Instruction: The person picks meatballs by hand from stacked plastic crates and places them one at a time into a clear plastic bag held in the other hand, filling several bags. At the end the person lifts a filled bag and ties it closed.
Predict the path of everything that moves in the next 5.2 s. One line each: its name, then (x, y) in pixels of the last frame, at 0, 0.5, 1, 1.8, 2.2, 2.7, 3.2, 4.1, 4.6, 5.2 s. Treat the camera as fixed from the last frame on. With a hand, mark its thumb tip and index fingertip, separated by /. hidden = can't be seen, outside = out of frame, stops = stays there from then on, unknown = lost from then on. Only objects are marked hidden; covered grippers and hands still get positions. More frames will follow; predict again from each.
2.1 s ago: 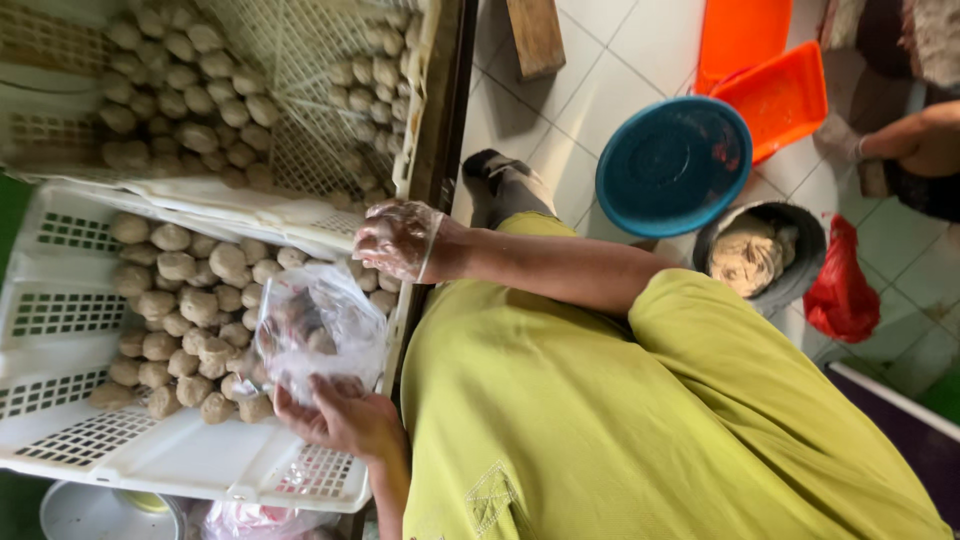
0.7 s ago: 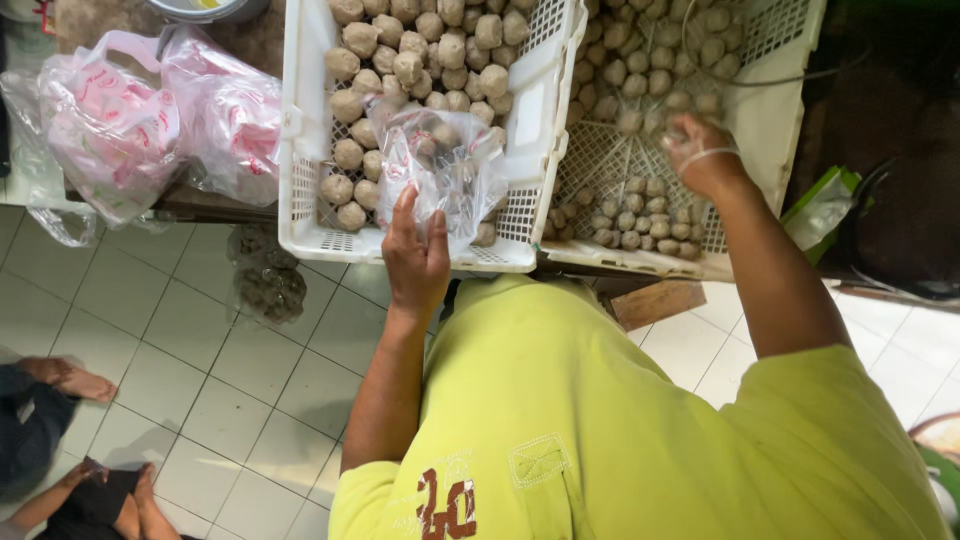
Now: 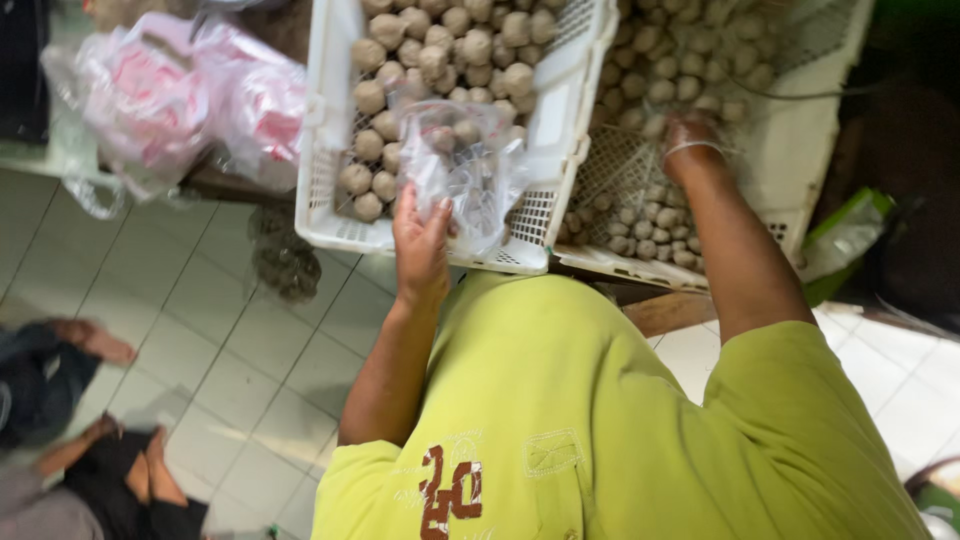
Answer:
clear plastic bag with red print: (462, 172) (462, 181) (487, 166) (490, 173) (487, 174) (488, 173) (485, 181) stops
beige meatball: hidden hidden hidden (514, 185) (486, 184) hidden hidden hidden hidden hidden
left hand: (448, 203)/(430, 172) (474, 233)/(462, 195) (469, 214)/(439, 176) (451, 222)/(431, 185) (442, 222)/(426, 186) (434, 222)/(420, 185) (438, 222)/(424, 184) (432, 225)/(421, 186) stops
right hand: (658, 136)/(668, 117) (476, 196)/(458, 191) (562, 184)/(565, 179) (552, 182)/(539, 151) (614, 138)/(612, 121) (611, 92)/(612, 70) (599, 148)/(596, 133) (569, 168)/(555, 155) (616, 85)/(617, 77) (565, 169)/(560, 158)

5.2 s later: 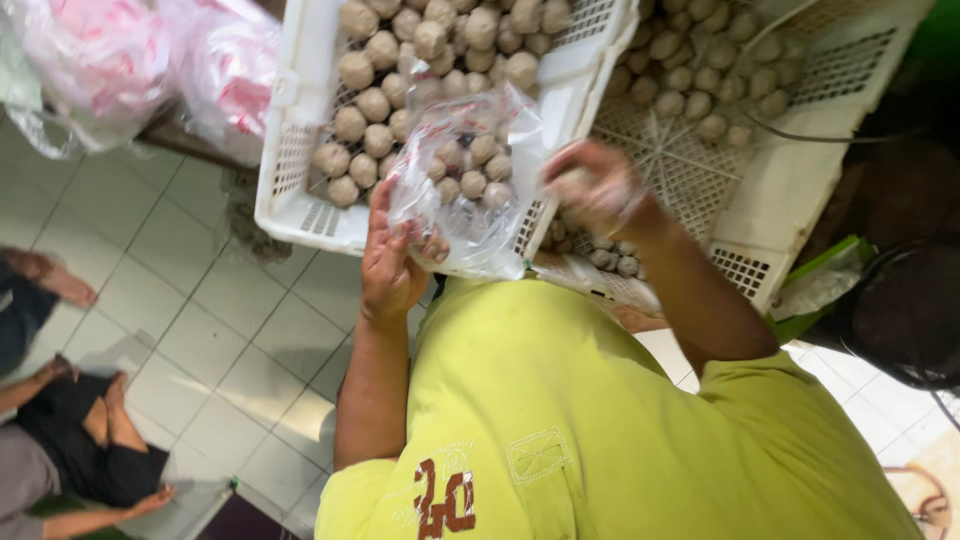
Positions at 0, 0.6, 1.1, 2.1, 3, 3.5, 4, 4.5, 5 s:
left hand: (405, 224)/(396, 176) (398, 220)/(390, 171) (397, 223)/(388, 175) (398, 224)/(390, 176) (393, 224)/(384, 176) (388, 226)/(376, 179) (394, 224)/(384, 174) (395, 226)/(386, 174) (388, 230)/(375, 182)
right hand: (557, 179)/(553, 166) (641, 128)/(647, 117) (602, 81)/(606, 71) (649, 107)/(658, 82) (605, 88)/(605, 67) (521, 181)/(515, 153) (689, 123)/(695, 118) (558, 140)/(556, 123) (639, 122)/(641, 106)

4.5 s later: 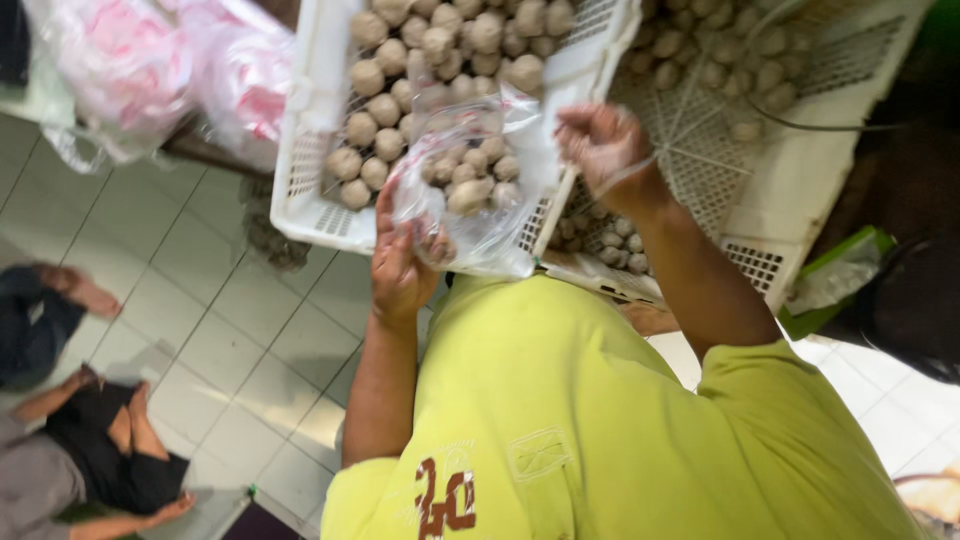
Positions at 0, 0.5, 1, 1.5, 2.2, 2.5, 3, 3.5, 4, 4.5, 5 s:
left hand: (407, 226)/(397, 177) (400, 231)/(387, 185) (395, 232)/(377, 188) (405, 227)/(394, 180) (401, 230)/(387, 183) (398, 234)/(382, 191) (399, 233)/(385, 189) (406, 229)/(392, 182) (404, 232)/(391, 186) (402, 235)/(387, 188) (408, 230)/(396, 181)
right hand: (565, 140)/(563, 123) (646, 122)/(648, 106) (561, 112)/(557, 95) (660, 65)/(674, 36) (631, 11)/outside (627, 40)/(642, 21) (661, 35)/(674, 14) (591, 106)/(592, 103) (664, 5)/outside (644, 13)/(646, 8) (639, 34)/(638, 48)

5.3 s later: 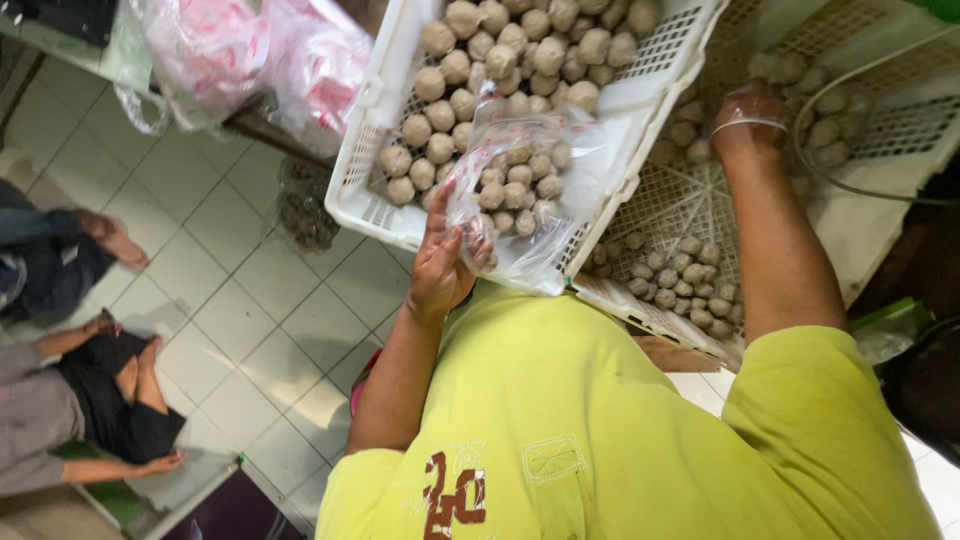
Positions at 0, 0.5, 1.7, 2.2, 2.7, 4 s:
right hand: (721, 117)/(730, 97) (595, 181)/(596, 155) (567, 207)/(567, 171) (697, 153)/(701, 135) (560, 240)/(551, 208) (709, 178)/(709, 157)

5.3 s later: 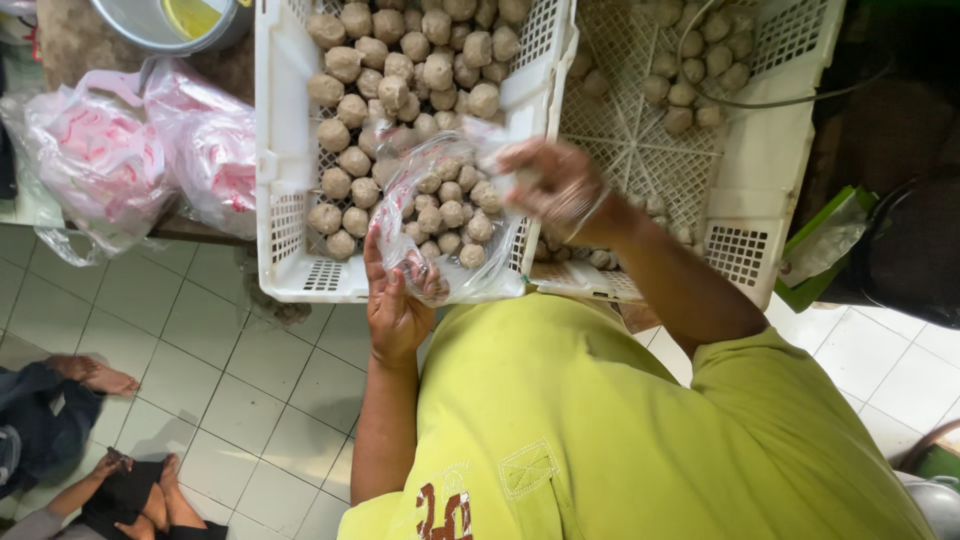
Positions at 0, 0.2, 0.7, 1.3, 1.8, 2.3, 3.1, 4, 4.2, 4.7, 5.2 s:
left hand: (395, 273)/(375, 226) (393, 271)/(372, 227) (386, 269)/(364, 227) (404, 261)/(383, 215) (412, 257)/(392, 208) (408, 265)/(385, 217) (391, 279)/(367, 236) (390, 276)/(366, 232) stops
right hand: (512, 196)/(506, 173) (528, 119)/(525, 109) (618, 32)/(630, 7) (616, 73)/(615, 42) (498, 224)/(480, 217) (598, 46)/(604, 34) (524, 161)/(516, 131) (521, 133)/(515, 126) (638, 20)/(638, 10) (508, 162)/(497, 142) (657, 79)/(672, 56)

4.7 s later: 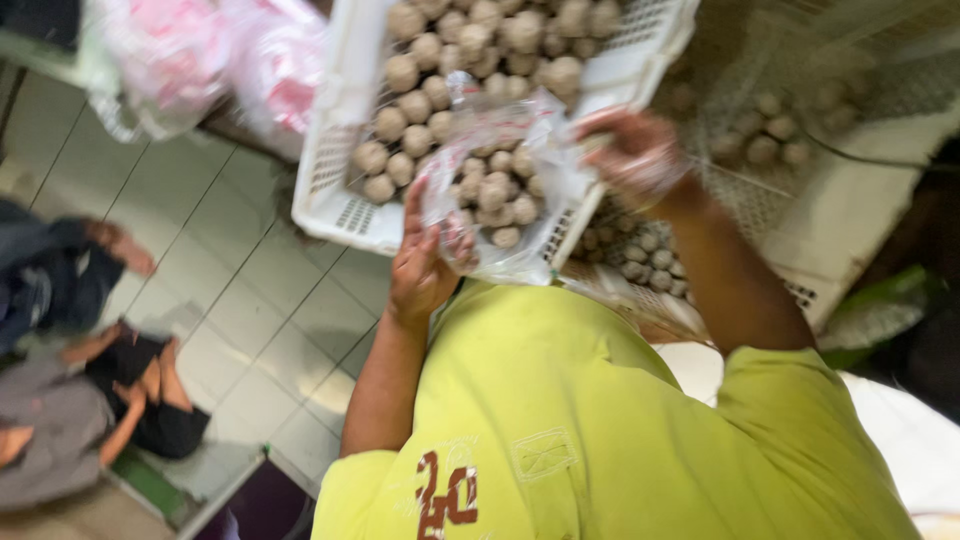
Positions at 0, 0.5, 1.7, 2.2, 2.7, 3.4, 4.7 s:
right hand: (580, 151)/(574, 127) (760, 100)/(785, 78) (789, 157)/(790, 140) (579, 219)/(560, 169) (805, 84)/(828, 62) (681, 97)/(661, 104) (640, 93)/(643, 103)

